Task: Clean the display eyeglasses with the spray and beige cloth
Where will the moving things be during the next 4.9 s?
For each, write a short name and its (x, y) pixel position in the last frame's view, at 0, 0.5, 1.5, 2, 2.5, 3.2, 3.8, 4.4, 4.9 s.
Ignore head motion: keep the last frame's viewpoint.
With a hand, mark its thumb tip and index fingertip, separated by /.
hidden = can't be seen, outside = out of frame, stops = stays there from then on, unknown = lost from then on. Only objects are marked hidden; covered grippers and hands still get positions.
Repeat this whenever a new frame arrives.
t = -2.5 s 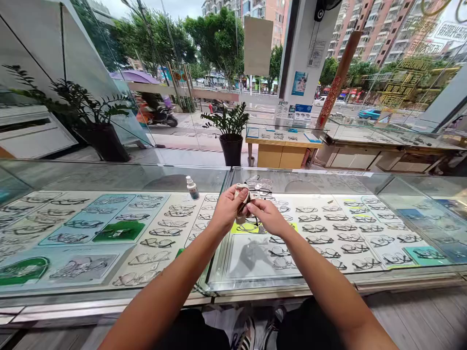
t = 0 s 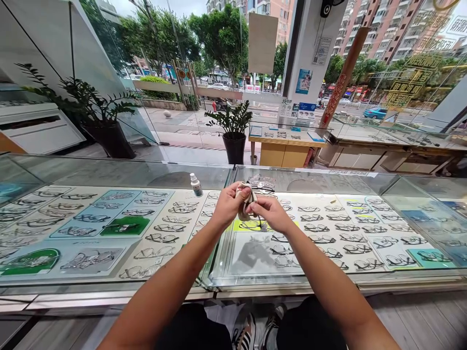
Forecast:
black-rimmed eyeglasses: (252, 200) (252, 201) (266, 194) (267, 195) (262, 195) (261, 193) (259, 192) (259, 196) (260, 196)
beige cleaning cloth: (243, 204) (243, 207) (257, 217) (259, 218) (256, 219) (250, 218) (246, 218) (247, 219) (245, 213)
left hand: (252, 189)/(247, 196) (251, 188)/(248, 194) (264, 197)/(264, 203) (263, 198)/(265, 203) (262, 194)/(266, 194) (263, 198)/(265, 196) (258, 191)/(261, 195) (258, 196)/(262, 199) (251, 187)/(255, 200)
right hand: (249, 205)/(247, 215) (250, 205)/(248, 214) (266, 187)/(260, 192) (268, 185)/(262, 190) (262, 190)/(254, 193) (263, 188)/(260, 191) stops

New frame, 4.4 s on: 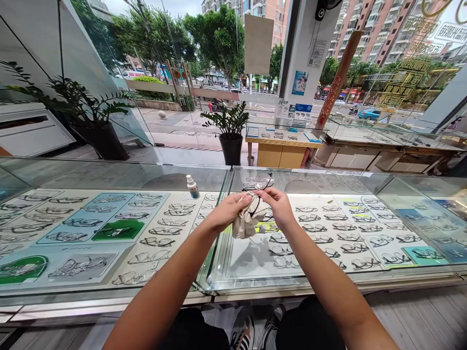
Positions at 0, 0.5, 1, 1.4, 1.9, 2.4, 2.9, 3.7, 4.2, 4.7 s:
black-rimmed eyeglasses: (258, 197) (258, 197) (270, 191) (268, 185) (255, 190) (258, 191) (254, 173) (264, 128) (261, 134) (260, 136)
beige cleaning cloth: (245, 221) (243, 215) (231, 205) (224, 199) (193, 220) stops
left hand: (256, 197)/(260, 201) (250, 189)/(253, 201) unknown
right hand: (259, 192)/(257, 195) (261, 191)/(260, 194) (275, 183)/(273, 187) (273, 185)/(270, 189) (265, 194)/(263, 202) (264, 194)/(264, 196) (266, 182)/(279, 167) (281, 143)/(298, 126) (281, 147)/(294, 129) (280, 147)/(292, 132)

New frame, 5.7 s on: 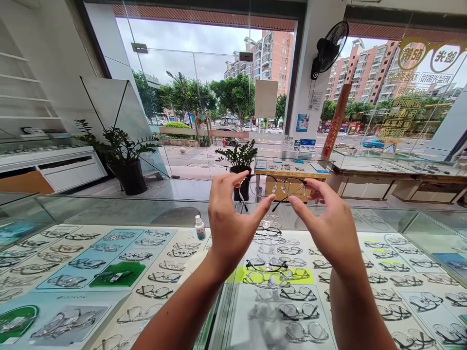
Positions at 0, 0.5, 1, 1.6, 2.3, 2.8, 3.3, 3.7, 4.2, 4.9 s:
black-rimmed eyeglasses: (275, 187) (279, 186) (278, 186) (278, 185) (273, 178) (272, 178) (272, 180) (274, 182) (276, 182) (276, 197)
left hand: (270, 195)/(250, 173) (268, 193)/(252, 175) (268, 193)/(254, 176) (269, 193)/(253, 176) (265, 187)/(248, 169) (264, 187)/(247, 169) (264, 189)/(246, 169) (267, 192)/(245, 170) (265, 190)/(247, 169) (271, 202)/(269, 177)
right hand: (293, 197)/(303, 182) (297, 196)/(307, 181) (299, 196)/(307, 180) (299, 195)/(306, 179) (295, 190)/(300, 169) (292, 191)/(296, 173) (296, 186)/(298, 173) (305, 178)/(301, 175) (306, 178)/(302, 175) (284, 197)/(280, 199)

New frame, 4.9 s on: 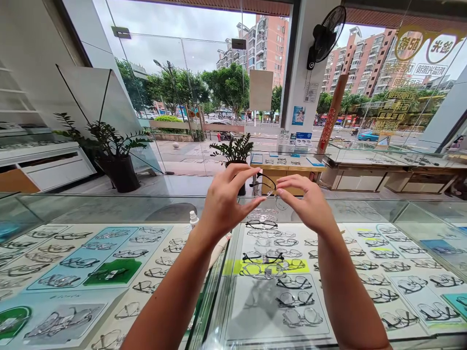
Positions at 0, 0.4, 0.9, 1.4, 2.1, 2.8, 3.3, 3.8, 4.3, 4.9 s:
black-rimmed eyeglasses: (270, 191) (273, 193) (274, 192) (267, 188) (264, 180) (267, 231) (264, 243) (262, 243) stops
clear-framed eyeglasses: (261, 215) (261, 215) (261, 215) (261, 215) (261, 215) (261, 215) (261, 215) (261, 215) (277, 216) (238, 177)
left hand: (265, 196)/(262, 170) (265, 199)/(264, 172) (267, 199)/(266, 169) (265, 194)/(260, 162) (271, 189)/(268, 193) (263, 232)/(263, 234) (264, 240)/(265, 240) unknown
right hand: (278, 190)/(274, 192) (277, 194)/(275, 198) (278, 193)/(276, 197) (271, 193)/(269, 197) (269, 190)/(264, 190) (282, 192)/(304, 211) (281, 201)/(299, 214) (281, 199)/(296, 214) (280, 197)/(299, 213) (256, 205)/(259, 206)

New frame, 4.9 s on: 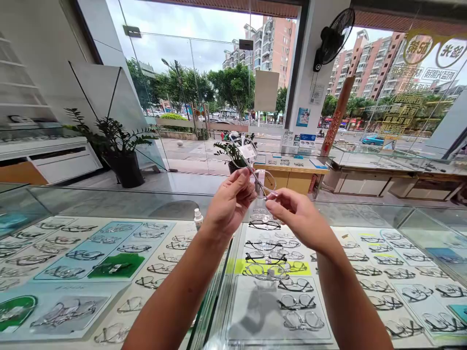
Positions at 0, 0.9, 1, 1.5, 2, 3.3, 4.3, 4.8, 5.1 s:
clear-framed eyeglasses: (257, 175) (241, 177) (249, 182) hidden (262, 189) (263, 180) (244, 167) (284, 178) (290, 205)
left hand: (252, 170)/(251, 173) (256, 172)/(254, 175) (261, 180)/(258, 185) (267, 210)/(257, 217) (268, 189)/(262, 196) (263, 182)/(260, 187) (247, 167)/(243, 172) (274, 186)/(271, 190) (281, 194)/(278, 196)
right hand: (264, 204)/(266, 206) (258, 205)/(262, 219) (272, 204)/(281, 215) (278, 201)/(278, 184) (279, 190)/(287, 183) (291, 183)/(284, 179) (272, 196)/(275, 209) (268, 198)/(263, 186) (273, 201)/(270, 195)

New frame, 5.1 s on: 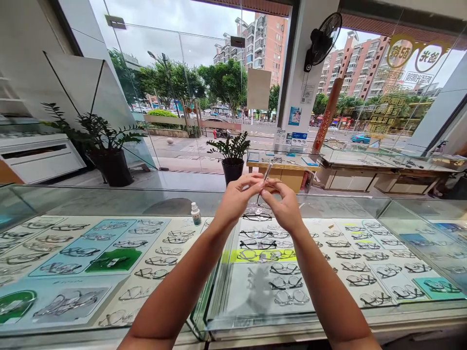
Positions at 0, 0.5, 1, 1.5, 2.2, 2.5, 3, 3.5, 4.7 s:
clear-framed eyeglasses: (264, 182) (273, 204) (268, 205) (266, 211) (252, 220) (251, 219) (261, 211) stops
small white spray bottle: (196, 214) (196, 214) (198, 214) (224, 214) (233, 221) (237, 223) (244, 229) stops
left hand: (267, 185)/(266, 186) (222, 202)/(216, 192) (208, 216)/(201, 211) (217, 197)/(227, 217) unknown
right hand: (262, 191)/(260, 186) (267, 209)/(263, 209) (267, 212)/(263, 215) (263, 213)/(260, 219) (246, 227)/(245, 235) (244, 229)/(241, 237) (260, 214)/(256, 219) stops

